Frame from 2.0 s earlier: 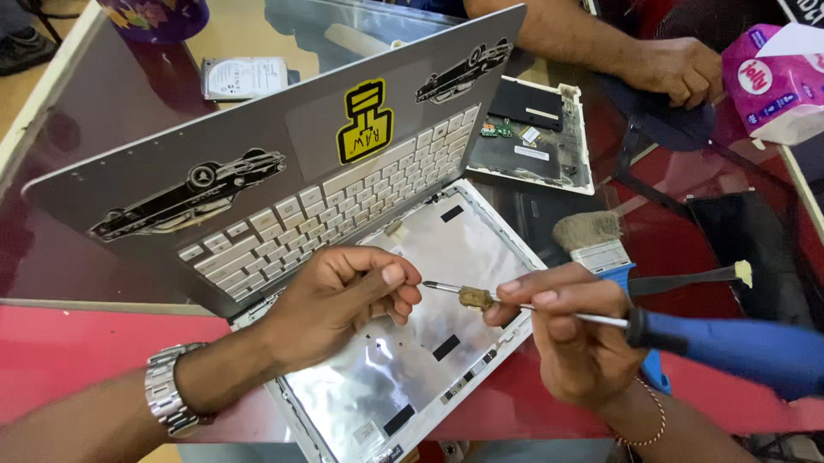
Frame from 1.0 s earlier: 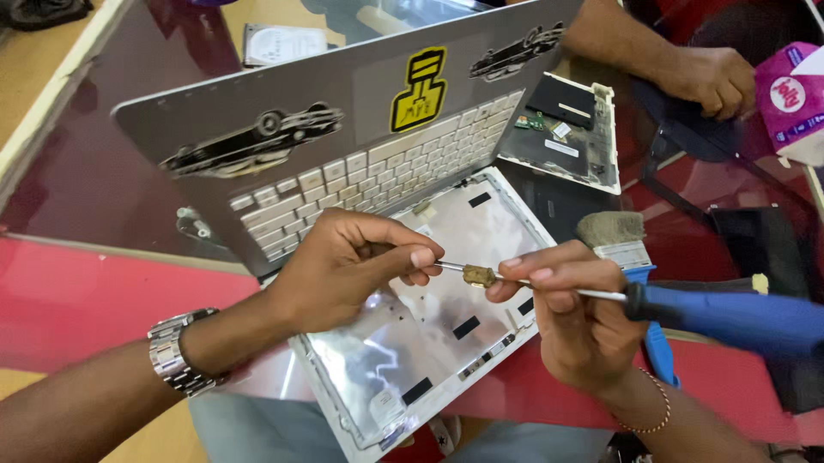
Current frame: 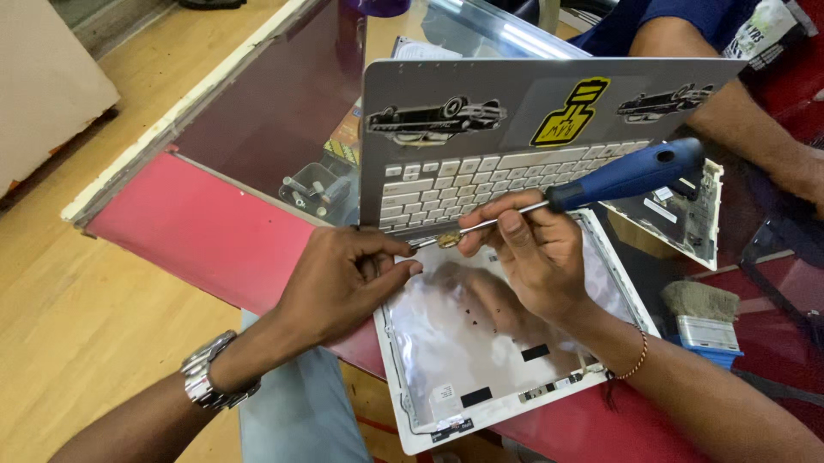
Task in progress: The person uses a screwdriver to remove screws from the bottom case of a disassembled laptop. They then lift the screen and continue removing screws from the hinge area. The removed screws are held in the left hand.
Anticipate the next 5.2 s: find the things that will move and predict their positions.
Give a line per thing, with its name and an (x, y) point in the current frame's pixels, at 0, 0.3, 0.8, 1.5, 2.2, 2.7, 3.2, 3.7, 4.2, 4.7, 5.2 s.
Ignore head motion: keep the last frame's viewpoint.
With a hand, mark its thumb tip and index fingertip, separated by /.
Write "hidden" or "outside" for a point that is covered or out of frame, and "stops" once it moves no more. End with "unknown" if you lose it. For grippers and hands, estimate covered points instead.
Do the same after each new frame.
blue-handled screwdriver: (564, 197) (573, 198) (554, 213) (553, 215) (551, 220) (543, 231) (541, 228) (536, 227) (536, 227) (535, 228) (521, 219)
right hand: (511, 215)/(488, 214) (518, 214)/(495, 216) (502, 224)/(481, 225) (500, 226)/(480, 230) (498, 228)/(479, 231) (491, 233)/(472, 236) (492, 231)/(470, 234) (489, 231)/(468, 233) (487, 233)/(465, 234) (487, 232)/(465, 233) (468, 234)/(457, 236)

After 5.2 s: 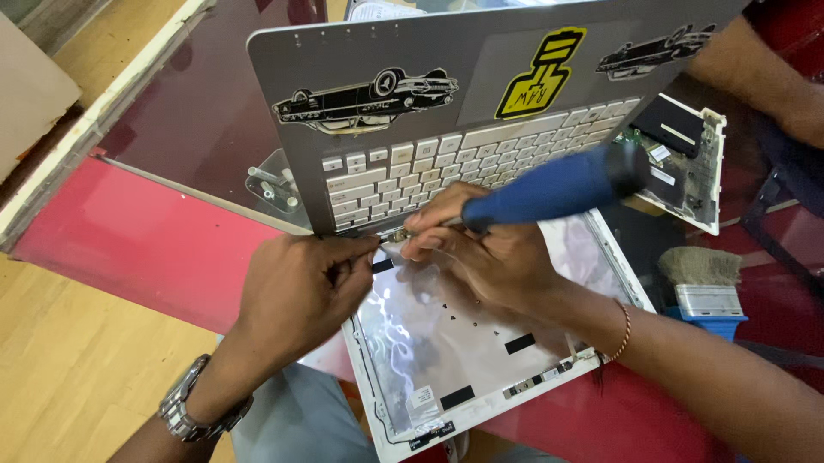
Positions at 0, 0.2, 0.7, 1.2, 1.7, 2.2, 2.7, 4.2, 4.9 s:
blue-handled screwdriver: (487, 211) (456, 189) (454, 201) (434, 194) (439, 180) (410, 180) (387, 190) (396, 216) (406, 164)
left hand: (363, 264)/(377, 251) (363, 264)/(374, 253) (359, 265)/(372, 253) (358, 264)/(367, 255) (361, 268)/(368, 258) (374, 259)/(367, 249) (376, 247)/(381, 239) (373, 241)/(387, 223) (372, 299)/(345, 284)
right hand: (426, 234)/(416, 235) (397, 227)/(392, 224) (388, 233)/(392, 225) (377, 240)/(371, 227) (381, 230)/(364, 210) (352, 241)/(377, 224) (379, 222)/(361, 199) (417, 254)/(554, 6) (372, 192)/(414, 70)

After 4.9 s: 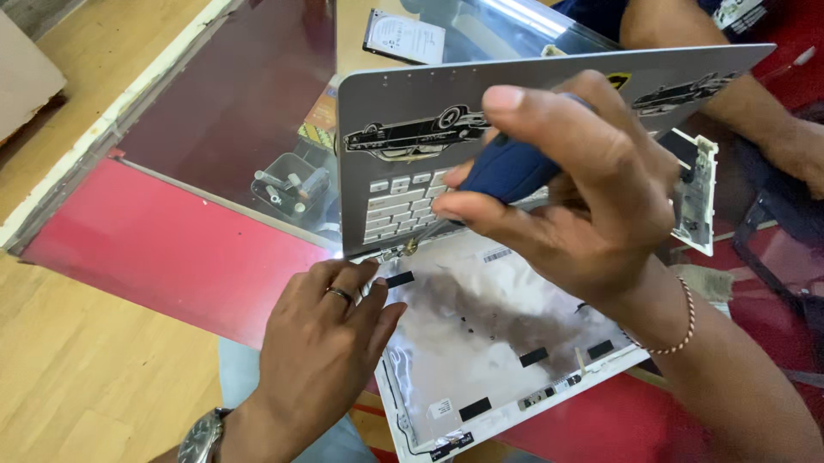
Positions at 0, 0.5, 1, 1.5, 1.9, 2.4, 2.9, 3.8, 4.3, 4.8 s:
blue-handled screwdriver: (483, 184) (458, 199) (451, 174) (443, 189) (450, 183) (455, 206) (596, 192) (593, 207) (578, 212) (579, 232)
left hand: (404, 304)/(379, 289) (402, 300)/(377, 288) (404, 294)/(382, 275) (399, 298)/(378, 284) (400, 299)/(378, 282) (394, 309)/(376, 295) (399, 313)/(386, 309) (371, 269)/(366, 280) (381, 298)/(393, 289) (372, 289)/(389, 258)
right hand: (439, 206)/(510, 103) (498, 188)/(505, 74) (450, 127)/(516, 49) (464, 178)/(493, 65) (479, 166)/(528, 30) (421, 253)/(409, 237) (515, 221)/(512, 218) (516, 235)/(512, 225) (492, 243)/(493, 230) (485, 253)/(488, 242)

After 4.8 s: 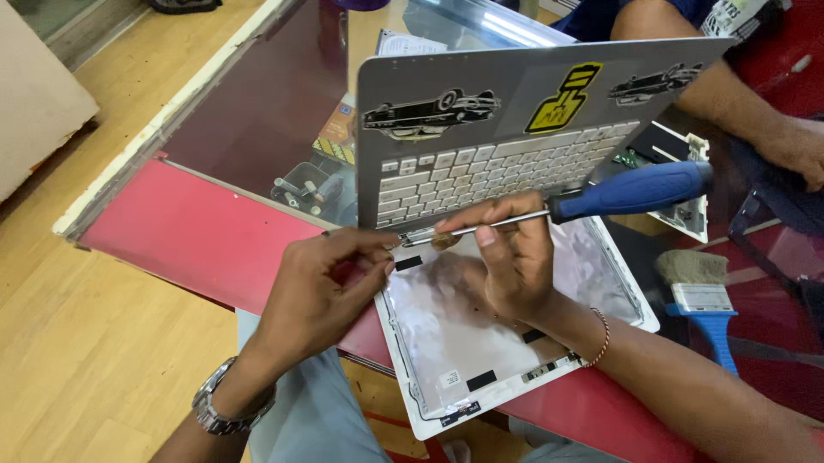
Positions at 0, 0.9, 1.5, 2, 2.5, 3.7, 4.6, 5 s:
blue-handled screwdriver: (566, 207) (536, 228) (529, 233) (534, 214) (531, 192) (531, 198) (503, 194) (500, 195)
right hand: (484, 229)/(487, 222) (458, 252)/(462, 244) (454, 253)/(456, 246) (456, 235)/(460, 228) (457, 219)/(462, 211) (454, 218)/(459, 210) (443, 214)/(445, 212) (439, 217)/(440, 214)

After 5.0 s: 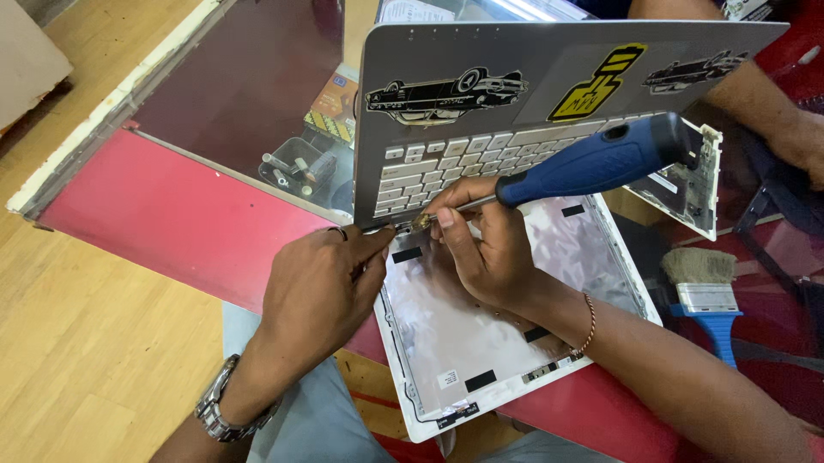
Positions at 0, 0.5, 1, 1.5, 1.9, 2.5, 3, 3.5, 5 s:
blue-handled screwdriver: (516, 188) (503, 190) (473, 186) (483, 184) (486, 186) (444, 186) (446, 171) (447, 196) (430, 147)
left hand: (374, 255)/(396, 239) (379, 255)/(395, 238) (383, 259)/(388, 243) (403, 239)/(397, 225) (411, 233)/(419, 229) (409, 225)/(410, 237) (412, 225)/(418, 216) (408, 224)/(403, 227) (396, 285)/(378, 270)
right hand: (447, 210)/(448, 206) (438, 215)/(437, 208) (403, 223)/(411, 225) (400, 222)/(429, 214) (396, 234)/(419, 199) (396, 237)/(401, 185) (422, 216)/(412, 157) (504, 201)/(570, 76) (441, 130)/(468, 29)

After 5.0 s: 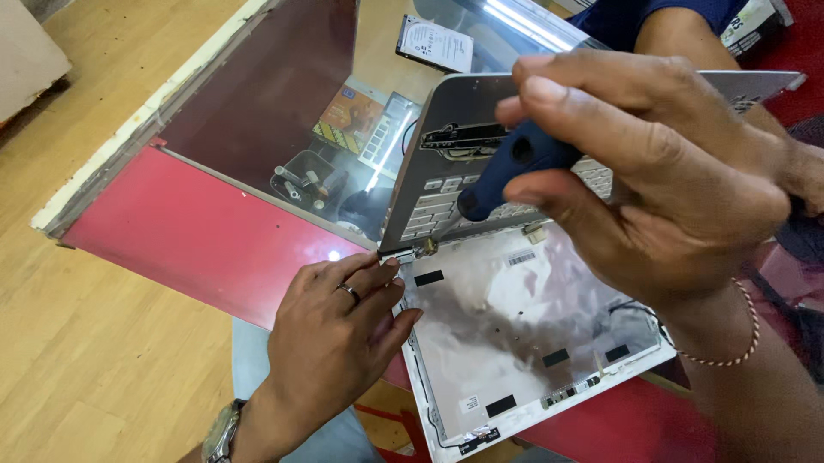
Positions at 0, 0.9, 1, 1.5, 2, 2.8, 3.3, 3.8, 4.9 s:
blue-handled screwdriver: (487, 193) (499, 208) (498, 203) (487, 196) (502, 232) (491, 189) (505, 182) (573, 203) (656, 228)
left hand: (418, 308)/(402, 293) (417, 310)/(400, 292) (418, 308)/(400, 290) (420, 301)/(400, 283) (463, 247)/(441, 235) (430, 326)/(411, 281) (438, 329)/(409, 291) (432, 336)/(412, 296) (517, 319)/(504, 318)
right hand: (496, 177)/(533, 89) (503, 225)/(584, 112) (504, 198)/(625, 110) (486, 99)/(606, 142) (486, 176)/(543, 134) (504, 214)/(573, 90) (496, 202)/(632, 91) (570, 206)/(750, 95) (592, 268)/(568, 254)

